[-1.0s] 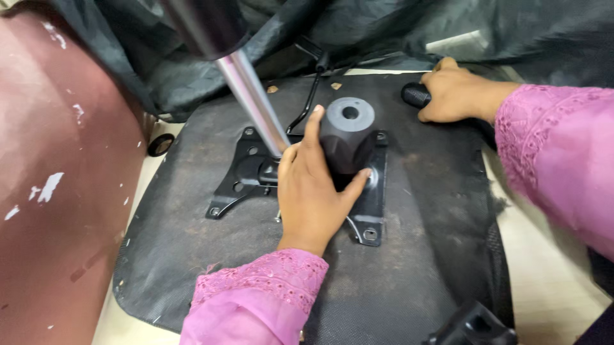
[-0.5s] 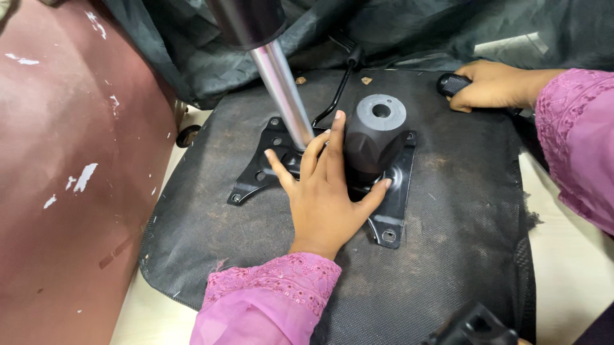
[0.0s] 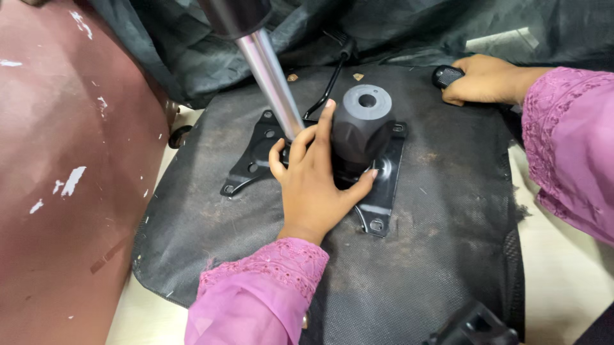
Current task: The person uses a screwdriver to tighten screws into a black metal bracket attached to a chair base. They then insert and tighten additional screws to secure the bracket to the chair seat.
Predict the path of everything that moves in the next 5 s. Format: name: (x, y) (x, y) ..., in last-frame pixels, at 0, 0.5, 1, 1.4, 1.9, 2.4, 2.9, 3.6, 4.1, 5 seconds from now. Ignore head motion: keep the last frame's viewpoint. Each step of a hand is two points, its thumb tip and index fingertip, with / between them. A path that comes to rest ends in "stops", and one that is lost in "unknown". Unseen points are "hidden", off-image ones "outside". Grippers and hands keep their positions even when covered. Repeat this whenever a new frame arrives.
black-handled screwdriver: (489, 98) (508, 112) (509, 119) (509, 137) (481, 187) (515, 178) (543, 191) (541, 164) (537, 140) (452, 208)
black chair seat with metal bracket and post: (328, 195) (327, 195) (322, 194) (322, 197) (324, 198) (320, 194) (322, 194) (328, 178) (332, 177) (316, 169)
left hand: (374, 175)/(328, 105) (372, 179)/(330, 105) (370, 173)/(320, 111) (370, 170)/(320, 113) (371, 166)/(320, 110) (365, 167)/(313, 113) (393, 238)/(342, 135) (399, 223)/(387, 138) (403, 215)/(389, 134) (316, 183)/(283, 143)
right hand: (455, 102)/(454, 93) (464, 110)/(465, 99) (457, 108)/(464, 88) (466, 124)/(466, 94) (433, 180)/(434, 151) (437, 170)/(490, 112) (464, 163)/(488, 124) (471, 130)/(489, 97) (461, 106)/(491, 76) (381, 203)/(397, 160)

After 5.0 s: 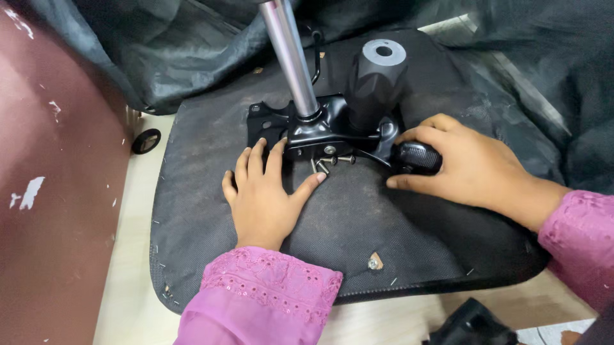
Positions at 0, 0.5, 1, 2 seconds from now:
black-handled screwdriver: (460, 182) (459, 176) (406, 138) (319, 178)
black chair seat with metal bracket and post: (334, 158) (338, 156) (337, 163) (298, 177)
left hand: (322, 177)/(281, 140) (321, 177)/(287, 152) (313, 174)/(290, 155) (330, 274)/(320, 260)
right hand: (392, 187)/(399, 145) (394, 182)/(402, 144) (376, 110)/(372, 59) (297, 117)/(301, 123)

